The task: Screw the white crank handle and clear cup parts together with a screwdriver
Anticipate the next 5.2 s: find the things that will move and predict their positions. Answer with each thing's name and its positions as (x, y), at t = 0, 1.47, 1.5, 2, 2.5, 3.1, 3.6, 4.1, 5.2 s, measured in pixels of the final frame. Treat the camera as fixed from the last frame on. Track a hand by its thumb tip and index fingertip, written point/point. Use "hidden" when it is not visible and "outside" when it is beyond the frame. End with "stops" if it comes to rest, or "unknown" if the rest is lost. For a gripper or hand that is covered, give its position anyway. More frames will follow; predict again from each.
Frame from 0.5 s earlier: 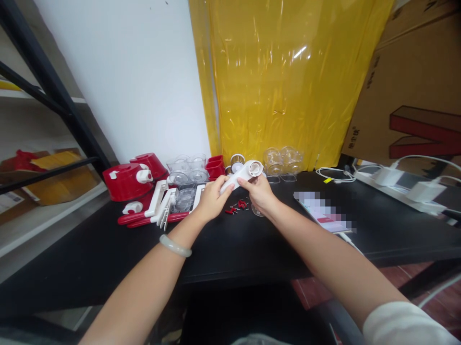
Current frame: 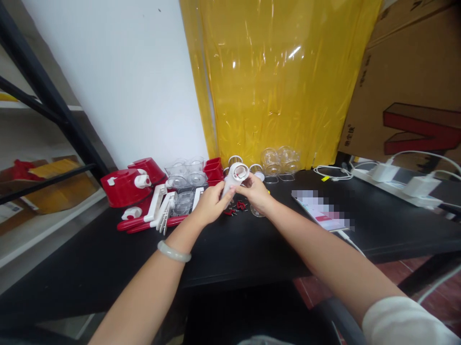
white crank handle: (233, 181) (223, 176) (223, 176) (225, 181) (228, 192) (230, 200) (231, 200) (232, 201) (234, 197)
green and yellow screwdriver: hidden (253, 189) (253, 189) (254, 186) (260, 175) (259, 186) (258, 188) (259, 182) (259, 182)
left hand: (234, 190)/(230, 195) (228, 188)/(221, 184) (228, 187)/(221, 184) (228, 192)/(223, 189) (229, 201)/(224, 198) (230, 206)/(228, 205) (231, 207)/(228, 202) (245, 205)/(241, 202) (245, 204)/(241, 206)
right hand: (229, 187)/(232, 176) (254, 190)/(257, 187) (255, 192)/(258, 188) (256, 188)/(258, 184) (267, 160)/(268, 167) (261, 166)/(263, 173) (258, 169)/(262, 176) (268, 158)/(268, 170) (270, 157)/(270, 169)

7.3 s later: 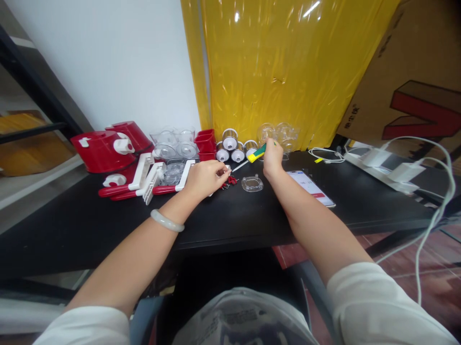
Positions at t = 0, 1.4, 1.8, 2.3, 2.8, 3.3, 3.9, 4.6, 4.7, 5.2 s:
white crank handle: (223, 174) (224, 172) (224, 171) (223, 173) (224, 171) (224, 170) (224, 172) (219, 177) (220, 176) (212, 163)
green and yellow screwdriver: (254, 156) (251, 157) (251, 157) (252, 157) (252, 157) (251, 156) (251, 155) (254, 154) (255, 154) (255, 144)
left hand: (228, 172)/(225, 175) (233, 178)/(232, 176) (229, 178)/(231, 178) (235, 180)/(232, 172) (232, 176)/(231, 177) (230, 175)/(231, 175) (229, 174)/(230, 173) (226, 175)/(222, 165) (224, 177)/(221, 169) (214, 168)/(210, 162)
right hand: (269, 136)/(265, 145) (264, 131)/(264, 145) (264, 132)/(263, 145) (266, 132)/(265, 146) (267, 132)/(265, 145) (264, 131)/(263, 145) (264, 132)/(261, 144) (270, 132)/(267, 145) (271, 133)/(268, 145) (277, 127)/(271, 141)

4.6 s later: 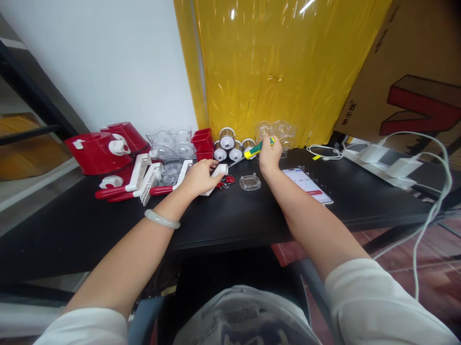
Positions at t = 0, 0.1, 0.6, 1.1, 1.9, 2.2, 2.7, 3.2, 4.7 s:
white crank handle: (217, 176) (217, 175) (209, 162) (181, 149) (182, 153) (184, 153) (191, 155) (194, 162) (199, 176)
green and yellow screwdriver: (251, 152) (252, 152) (252, 143) (241, 136) (230, 148) (230, 148) (233, 147) (233, 149) (233, 157)
left hand: (223, 175)/(219, 164) (222, 176)/(218, 169) (212, 168)/(207, 162) (198, 145)/(188, 137) (198, 146)/(183, 143) (198, 147)/(185, 143) (197, 157)/(189, 145) (201, 160)/(196, 140) (208, 171)/(205, 153)
right hand: (267, 130)/(264, 143) (268, 131)/(265, 144) (274, 125)/(268, 139) (273, 120)/(264, 132) (259, 133)/(254, 140) (258, 133)/(254, 140) (258, 127)/(254, 141) (255, 129)/(249, 143) (245, 145)/(244, 150)

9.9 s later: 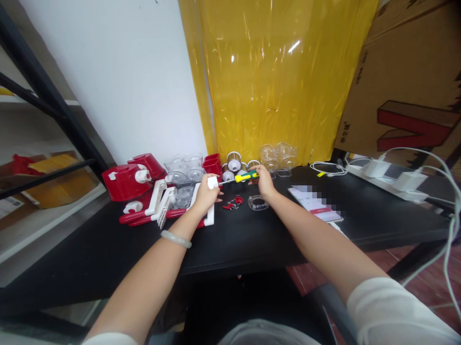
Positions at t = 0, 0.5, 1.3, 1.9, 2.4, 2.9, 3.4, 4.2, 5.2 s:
white crank handle: (211, 198) (211, 198) (211, 198) (210, 196) (205, 183) (204, 183) (205, 184) (212, 194) (214, 200)
left hand: (219, 193)/(217, 177) (219, 193)/(217, 177) (219, 192)/(217, 176) (218, 189)/(215, 174) (216, 179)/(201, 167) (215, 179)/(201, 168) (216, 180)/(203, 168) (218, 187)/(213, 174) (222, 193)/(219, 179)
right hand: (255, 167)/(251, 170) (251, 164)/(253, 170) (252, 166)/(252, 170) (256, 162)/(255, 171) (269, 157)/(260, 164) (268, 157)/(258, 164) (268, 157)/(259, 163) (256, 162)/(255, 164) (254, 171)/(252, 171)

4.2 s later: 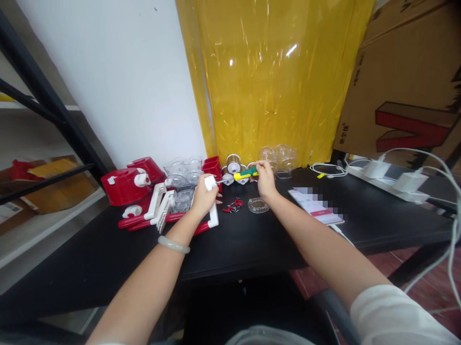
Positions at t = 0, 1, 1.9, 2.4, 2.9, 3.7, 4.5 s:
right hand: (256, 164)/(255, 166) (254, 174)/(252, 173) (257, 174)/(252, 173) (253, 169)/(254, 173) (258, 174)/(252, 173) (256, 170)/(254, 175) (255, 167)/(254, 175)

